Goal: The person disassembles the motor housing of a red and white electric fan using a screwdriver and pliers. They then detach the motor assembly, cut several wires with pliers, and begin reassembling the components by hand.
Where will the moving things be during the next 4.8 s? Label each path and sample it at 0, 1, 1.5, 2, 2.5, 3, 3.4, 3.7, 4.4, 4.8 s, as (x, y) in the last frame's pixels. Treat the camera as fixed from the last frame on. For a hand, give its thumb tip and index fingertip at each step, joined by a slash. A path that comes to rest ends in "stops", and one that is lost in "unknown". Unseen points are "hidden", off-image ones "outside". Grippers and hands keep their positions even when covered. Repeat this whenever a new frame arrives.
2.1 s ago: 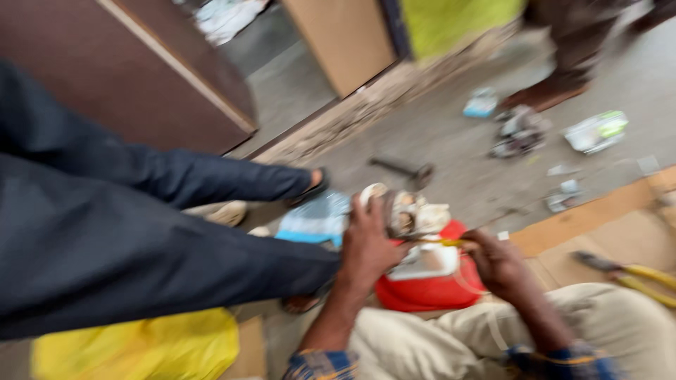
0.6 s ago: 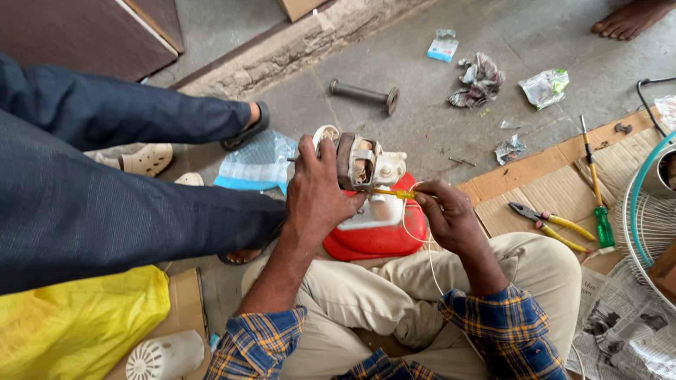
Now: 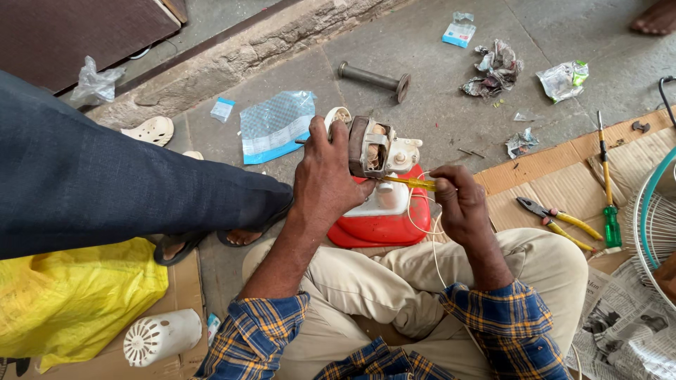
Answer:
red and white electric fan: (378, 192) (380, 194) (380, 194) (382, 196) (377, 187) (384, 191) (390, 188) (387, 186) (397, 187) (395, 187)
small yellow screwdriver: (412, 183) (410, 182) (416, 182) (425, 188) (401, 192) (399, 190) (395, 189) (393, 189) (394, 198) (395, 195)
left hand: (374, 184)/(338, 123) (374, 186)/(338, 127) (372, 188)/(335, 128) (372, 188)/(338, 127) (372, 189)/(341, 128) (369, 184)/(343, 131) stops
right hand: (442, 181)/(434, 175) (427, 183)/(430, 183) (427, 192)/(432, 190) (424, 191)/(436, 182) (371, 191)/(385, 160) (379, 175)/(381, 172) (379, 178)/(381, 168) (376, 178)/(382, 176) (375, 185)/(376, 181) (376, 184)/(374, 185)

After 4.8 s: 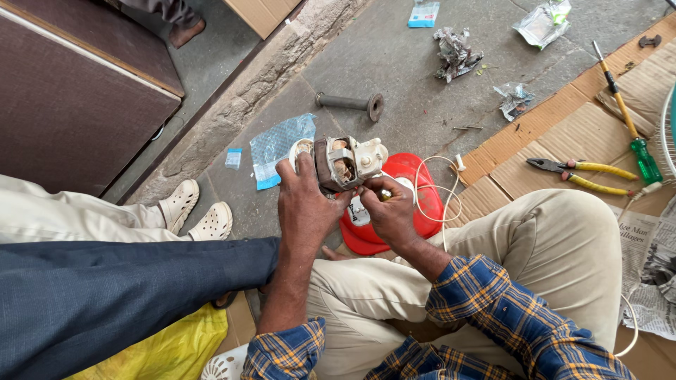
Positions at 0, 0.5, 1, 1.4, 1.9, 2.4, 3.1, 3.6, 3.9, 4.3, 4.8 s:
red and white electric fan: (370, 190) (370, 191) (382, 190) (387, 193) (381, 204) (359, 232) (354, 235) (349, 234) stops
small yellow screwdriver: (384, 194) (391, 190) (466, 167) (468, 146) (403, 225) (372, 281) (359, 288) stops
left hand: (355, 193)/(308, 156) (353, 195)/(310, 159) (362, 199)/(303, 141) (361, 140)/(344, 135) (334, 233)/(331, 217) (318, 306)/(313, 278) (312, 310)/(308, 285) stops
right hand: (362, 189)/(361, 191) (369, 183)/(365, 183) (479, 141)/(483, 139) (468, 133)/(482, 118) (412, 234)/(429, 218) (384, 290)/(394, 271) (381, 302)/(375, 296) (377, 305)/(378, 272) (378, 314)/(376, 279) (377, 305)/(376, 286) (384, 304)/(382, 293)

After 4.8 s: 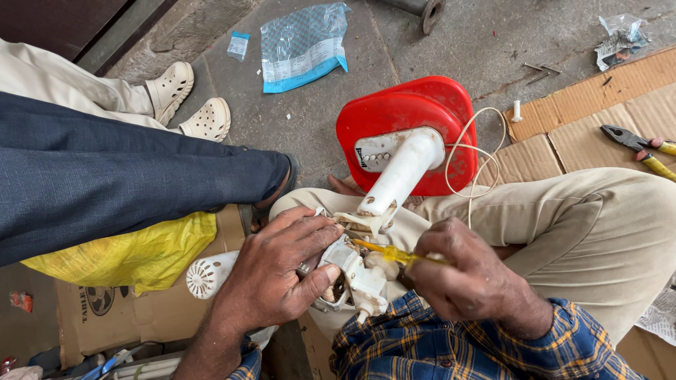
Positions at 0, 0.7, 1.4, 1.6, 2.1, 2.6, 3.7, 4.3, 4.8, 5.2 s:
red and white electric fan: (391, 186) (390, 186) (391, 188) (391, 188) (391, 188) (389, 188) (388, 189) (387, 190) (377, 184) (370, 193)
small yellow screwdriver: (395, 253) (401, 250) (400, 249) (394, 252) (402, 250) (399, 256) (402, 254) (401, 254) (393, 254) (419, 246)
left hand: (335, 269)/(334, 229) (337, 269)/(335, 231) (338, 269)/(335, 233) (336, 271)/(335, 232) (337, 270)/(337, 232) (335, 268)/(334, 233) (337, 269)/(327, 201) (334, 269)/(325, 201) (329, 271)/(318, 199) (332, 275)/(318, 201)
right hand: (418, 278)/(420, 267) (421, 274)/(433, 266) (416, 283)/(419, 240) (417, 266)/(411, 253) (408, 298)/(422, 237) (424, 272)/(423, 263) (411, 267)/(422, 258) (420, 301)/(420, 244) (417, 272)/(424, 262) (457, 261)/(467, 262)

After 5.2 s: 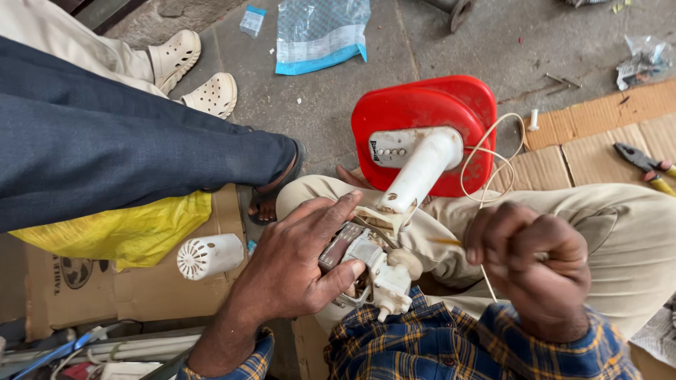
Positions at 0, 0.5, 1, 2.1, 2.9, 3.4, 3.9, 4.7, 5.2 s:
red and white electric fan: (410, 185) (404, 176) (407, 175) (407, 176) (377, 194) (377, 199) (379, 197) (376, 190) (385, 194)
small yellow screwdriver: (465, 244) hidden hidden hidden (393, 231) (363, 262) (358, 267) (352, 273) (340, 279)
left hand: (359, 264)/(353, 187) (355, 270)/(353, 193) (358, 271)/(354, 196) (329, 258)/(332, 208) (258, 298)/(234, 243) (245, 310)/(226, 257) (248, 311)/(228, 258) (249, 303)/(231, 249) (247, 295)/(234, 245)
right hand: (506, 264)/(518, 265) (385, 242)/(372, 231) (402, 247)/(389, 248) (557, 94)/(563, 89) (403, 235)/(408, 206) (374, 260)/(375, 241) (369, 261)/(363, 253) (364, 271)/(352, 277) (352, 279)/(352, 259)

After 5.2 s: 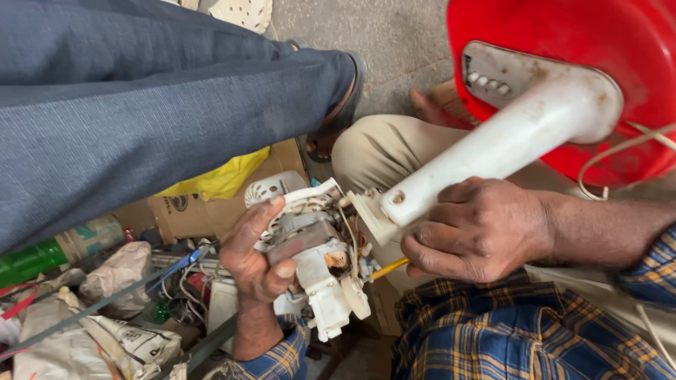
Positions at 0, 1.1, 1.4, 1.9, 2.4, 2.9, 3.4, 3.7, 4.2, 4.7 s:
red and white electric fan: (470, 158) (502, 157) (496, 139) (522, 154) (525, 149) (528, 151) (533, 137) (522, 148) stops
small yellow screwdriver: (399, 264) (392, 231) (372, 216) (367, 228) (374, 222) (381, 223) (390, 209) (380, 211) (386, 211) (399, 205)
left hand: (288, 265)/(274, 201) (282, 208)/(297, 169) (278, 193)/(300, 158) (283, 190)/(303, 150) (280, 187)/(300, 147) (284, 185)/(308, 146) (283, 177)/(303, 142) (283, 177)/(303, 141) (285, 176)/(305, 137) (289, 172)/(308, 137)
right hand: (415, 266)/(417, 241) (417, 256)/(385, 228) (397, 225)/(384, 234) (414, 231)/(375, 232) (393, 233)/(393, 246) (416, 226)/(387, 196) (411, 207)/(401, 203) (419, 215)/(389, 195) (418, 224)/(397, 201) (422, 230)/(408, 191)

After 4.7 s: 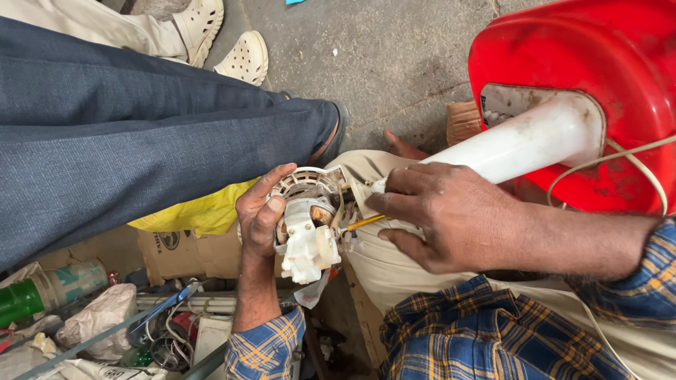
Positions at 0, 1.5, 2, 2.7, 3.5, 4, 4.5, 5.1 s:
red and white electric fan: (486, 154) (474, 155) (474, 151) (474, 153) (482, 156) (464, 178) (479, 152) (506, 139)
small yellow screwdriver: (370, 221) (359, 248) (377, 207) (374, 222) (360, 228) (490, 69) outside outside
long metal screw: hidden hidden hidden hidden hidden (451, 72) outside outside
left hand: (274, 204)/(290, 168) (278, 198)/(290, 166) (278, 199)/(291, 165) (282, 200)/(294, 165) (288, 197)/(300, 161) (299, 190)/(308, 154) (304, 165)/(310, 129) (322, 150)/(317, 111)
right hand: (393, 241)/(376, 206) (347, 239)/(334, 219) (344, 232)/(342, 226) (349, 238)/(346, 220) (357, 241)/(334, 212) (452, 90)/(458, 75) outside outside

